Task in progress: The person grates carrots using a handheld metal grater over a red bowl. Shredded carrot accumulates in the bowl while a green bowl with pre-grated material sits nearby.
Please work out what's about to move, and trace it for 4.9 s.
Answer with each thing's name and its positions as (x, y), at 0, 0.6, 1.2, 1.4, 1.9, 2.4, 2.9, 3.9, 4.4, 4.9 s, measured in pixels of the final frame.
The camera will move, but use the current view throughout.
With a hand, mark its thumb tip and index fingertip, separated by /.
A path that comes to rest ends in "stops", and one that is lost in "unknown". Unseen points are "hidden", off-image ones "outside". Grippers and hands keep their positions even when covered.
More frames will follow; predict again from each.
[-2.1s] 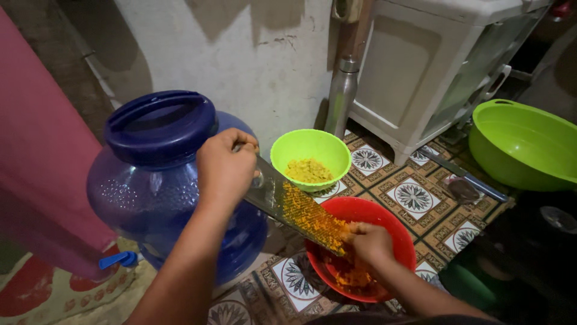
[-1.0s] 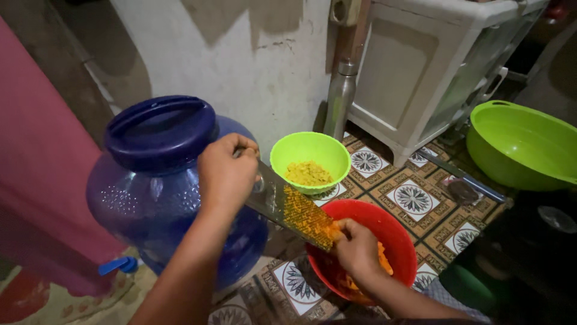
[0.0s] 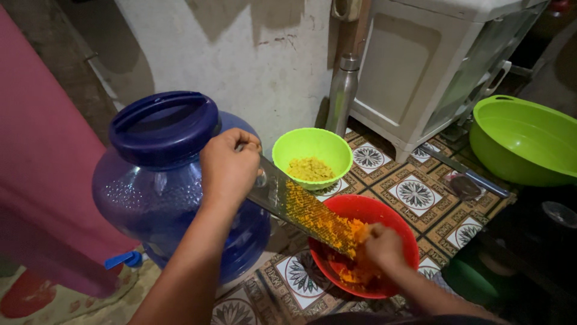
small orange carrot piece: (362, 235) (362, 235) (330, 221) (345, 232) (354, 232) (353, 230) (351, 231) (347, 229) stops
right hand: (367, 233)/(364, 229) (365, 242)/(357, 227) (333, 230)/(330, 221) (344, 236)/(343, 228) (347, 236)/(351, 233) (349, 232)/(351, 223) (346, 231)/(349, 226) stops

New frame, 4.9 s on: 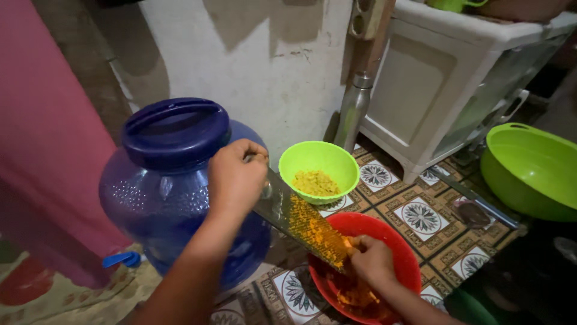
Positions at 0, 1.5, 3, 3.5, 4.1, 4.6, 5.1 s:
small orange carrot piece: (349, 244) (312, 218) (322, 224) (336, 235) (324, 226) (329, 228) (339, 240)
right hand: (349, 245)/(350, 242) (320, 225)/(318, 219) (322, 226)/(323, 225) (335, 238)/(337, 236) (326, 231)/(326, 232) (327, 229)/(331, 228) (338, 240)/(338, 237)

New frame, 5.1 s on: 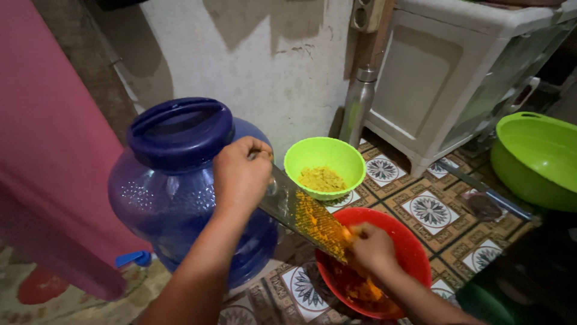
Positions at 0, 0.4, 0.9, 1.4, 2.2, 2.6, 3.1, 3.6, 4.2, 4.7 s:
small orange carrot piece: (349, 235) (355, 236) (350, 234) (343, 228) (345, 229) (358, 240) (354, 236) (349, 232) (361, 239) (358, 237)
right hand: (347, 235)/(347, 232) (355, 237)/(356, 233) (352, 233)/(351, 226) (345, 231)/(345, 226) (347, 230)/(349, 230) (357, 239)/(360, 235) (353, 237)/(355, 235) (351, 232)/(352, 228) (362, 238)/(362, 233) (359, 236)/(360, 231)

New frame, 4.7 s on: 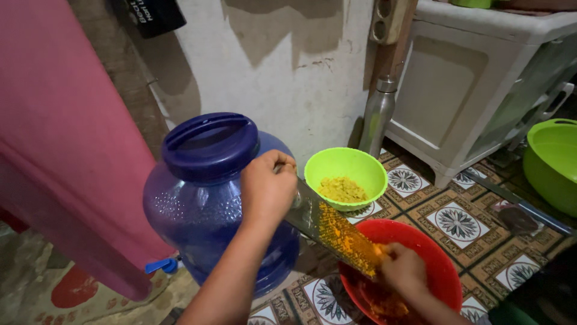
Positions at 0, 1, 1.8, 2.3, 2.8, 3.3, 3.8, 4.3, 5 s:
small orange carrot piece: (380, 252) (369, 244) (365, 242) (386, 250) (335, 224) (367, 239) (356, 241) (348, 240) (364, 251)
right hand: (381, 250)/(382, 245) (370, 244)/(371, 240) (366, 243)/(368, 239) (387, 254)/(389, 248) (340, 230)/(336, 221) (374, 244)/(369, 231) (359, 244)/(354, 236) (358, 248)/(355, 238) (363, 250)/(361, 242)

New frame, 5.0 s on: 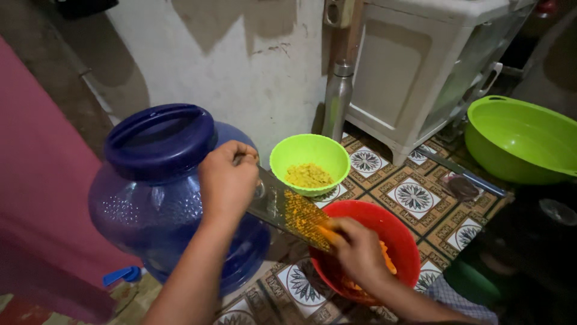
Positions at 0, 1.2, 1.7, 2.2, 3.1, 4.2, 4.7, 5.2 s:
small orange carrot piece: (328, 235) (351, 239) (345, 236) (322, 227) (338, 230) (339, 229) (336, 225) (330, 225)
right hand: (328, 234)/(325, 227) (342, 237)/(344, 232) (343, 238)/(341, 233) (326, 229)/(321, 218) (336, 231)/(332, 225) (335, 228)/(333, 222) (336, 226)/(333, 221) (332, 229)/(330, 222)

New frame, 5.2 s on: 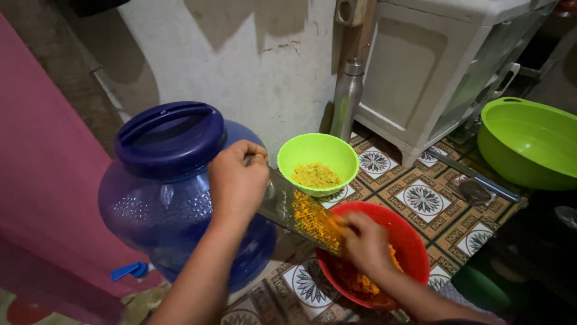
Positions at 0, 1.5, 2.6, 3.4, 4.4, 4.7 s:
small orange carrot piece: (337, 225) (313, 220) (336, 228) (350, 231) (343, 228) (331, 224)
right hand: (339, 229)/(337, 222) (326, 228)/(319, 225) (342, 237)/(336, 228) (348, 233)/(346, 231) (344, 232)/(343, 224) (341, 235)/(333, 229)

